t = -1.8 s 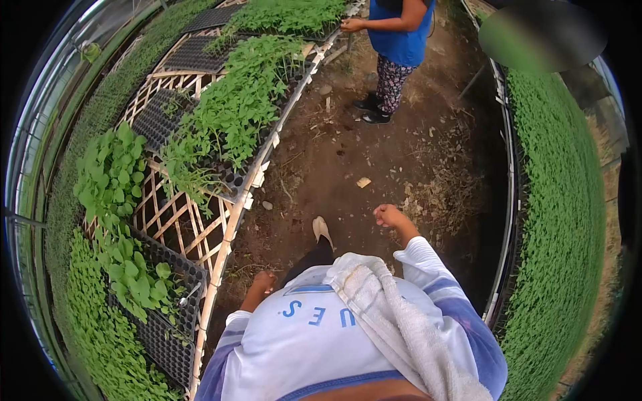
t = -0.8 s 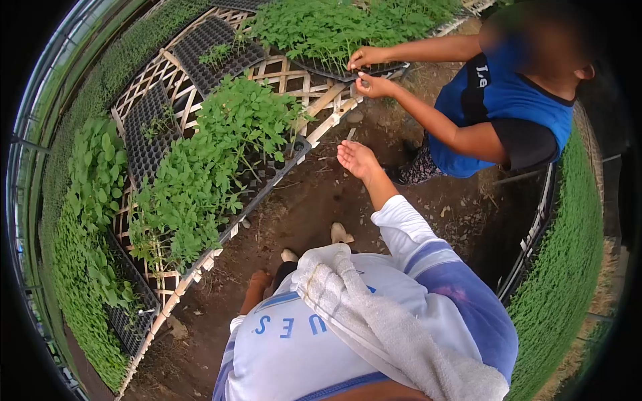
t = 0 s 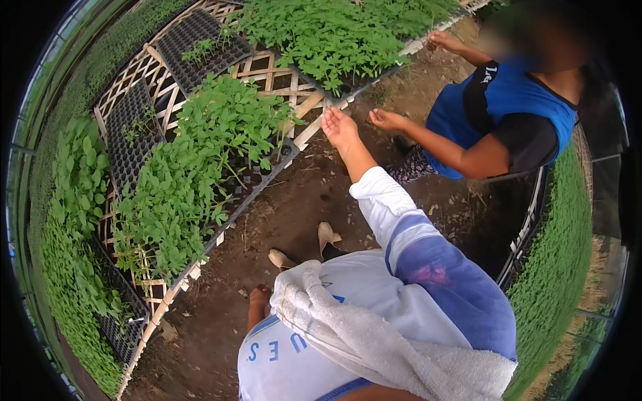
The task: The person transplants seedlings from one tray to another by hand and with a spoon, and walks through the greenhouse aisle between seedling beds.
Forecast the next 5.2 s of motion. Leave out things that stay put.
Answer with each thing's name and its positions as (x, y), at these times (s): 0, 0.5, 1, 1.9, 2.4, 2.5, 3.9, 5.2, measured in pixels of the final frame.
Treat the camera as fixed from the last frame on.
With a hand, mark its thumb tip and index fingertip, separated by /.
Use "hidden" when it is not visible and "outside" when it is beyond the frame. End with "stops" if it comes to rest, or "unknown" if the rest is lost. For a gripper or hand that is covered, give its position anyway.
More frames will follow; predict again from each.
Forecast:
small green seedling with soil plug: hidden hidden hidden (365, 63) (275, 203) (248, 231) (151, 236) hidden
left hand: (271, 289)/(267, 288) (300, 225)/(296, 227) (376, 77)/(376, 74) (371, 66)/(371, 66) (288, 217)/(291, 215) (261, 242)/(263, 240) (156, 241)/(155, 238) (162, 217)/(167, 210)
right hand: (336, 108)/(333, 107) (360, 85)/(361, 86) (369, 73)/(372, 77) (371, 93)/(377, 88) (330, 188)/(328, 179) (308, 205)/(306, 196) (194, 289)/(181, 278) (269, 272)/(262, 260)

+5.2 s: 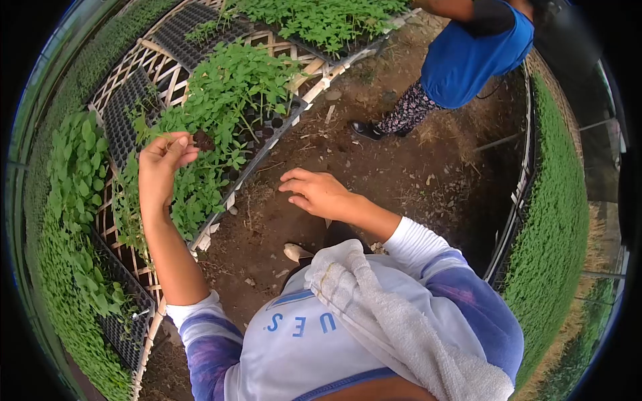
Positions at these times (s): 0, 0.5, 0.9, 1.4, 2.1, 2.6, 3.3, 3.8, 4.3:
small green seedling with soil plug: (191, 141) (365, 38) (363, 35) hidden hidden hidden hidden hidden hidden
leafy green seedling with soil plug: hidden hidden hidden hidden hidden hidden (292, 19) outside (141, 120)
left hand: (185, 138)/(189, 134) (366, 40)/(364, 41) (365, 39)/(362, 38) (360, 30)/(357, 29) (254, 20)/(252, 22) (288, 29)/(290, 28) (293, 24)/(293, 25) (277, 3)/(277, 4) (117, 143)/(118, 141)
right hand: (294, 201)/(285, 190) (389, 136)/(384, 129) (414, 125)/(410, 119) (395, 108)/(391, 103) (323, 57)/(321, 55) (290, 22)/(286, 14) (304, 32)/(306, 26) (297, 28)/(298, 20) (209, 80)/(200, 73)

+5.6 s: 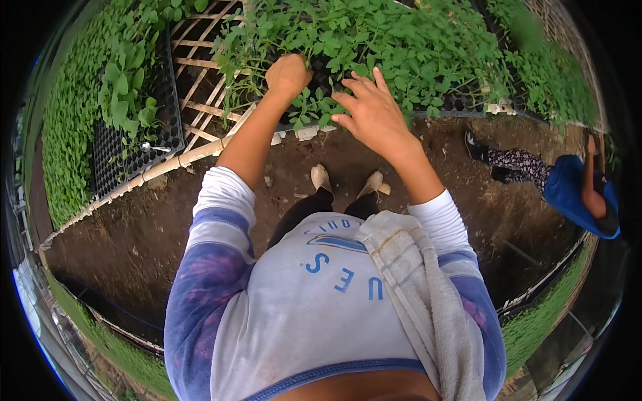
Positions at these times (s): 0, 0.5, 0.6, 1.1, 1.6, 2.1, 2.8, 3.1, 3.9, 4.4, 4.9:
leafy green seedling with soil plug: hidden hidden hidden hidden (518, 49) (525, 44) outside (262, 2) (334, 49) stops
left hand: (311, 73)/(305, 66) (297, 53)/(292, 49) (317, 22)/(310, 19) (515, 18)/(512, 15) (516, 51)/(514, 48) (524, 50)/(521, 48) outside (265, 7)/(267, 6) (337, 57)/(337, 51) (338, 67)/(334, 64) (330, 71)/(332, 64)
right hand: (338, 116)/(338, 95) (412, 106)/(416, 89) (466, 102)/(470, 88) (511, 49)/(516, 44) (525, 73)/(531, 69) (527, 73)/(532, 69) (469, 19)/(469, 1) (300, 91)/(300, 75) (344, 91)/(359, 76) (349, 91)/(367, 76) (346, 94)/(357, 75)

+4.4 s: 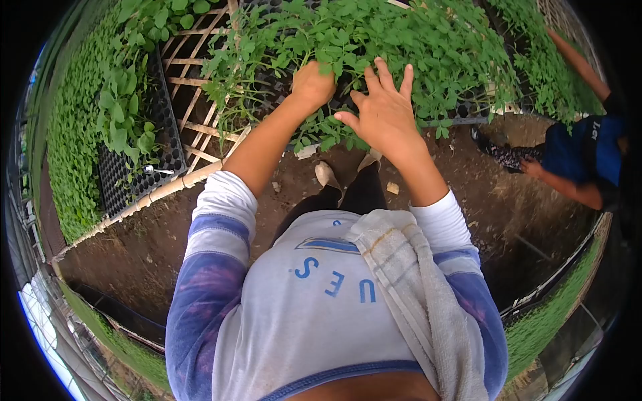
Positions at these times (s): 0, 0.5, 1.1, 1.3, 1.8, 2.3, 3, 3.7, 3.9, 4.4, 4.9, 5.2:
leafy green seedling with soil plug: hidden hidden hidden hidden (525, 34) (552, 21) (271, 20) (311, 61) (314, 67) (318, 73) (307, 70) (307, 70)
left hand: (331, 81)/(327, 78) (324, 85)/(325, 78) (519, 21)/(515, 18) (527, 44)/(524, 41) (516, 35)/(516, 36) (547, 23)/(544, 22) (287, 36)/(288, 37) (316, 76)/(313, 73) (316, 80)/(316, 75) (313, 85)/(315, 82) (307, 96)/(307, 95) (313, 95)/(319, 92)
right hand: (341, 115)/(360, 95) (337, 121)/(348, 97) (533, 83)/(537, 73) (551, 101)/(556, 92) (558, 113)/(563, 105) (549, 106)/(554, 97) (302, 156)/(300, 124) (316, 165)/(317, 140) stops

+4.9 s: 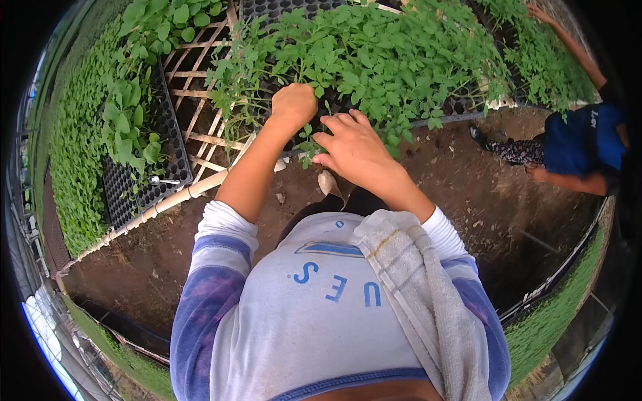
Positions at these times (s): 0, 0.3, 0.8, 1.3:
left hand: (309, 101)/(309, 100) (315, 100)/(321, 97) (300, 100)/(311, 95) (301, 83)/(295, 74)
right hand: (321, 160)/(322, 140) (322, 161)/(320, 142) (358, 76)/(335, 64) (323, 86)/(309, 73)

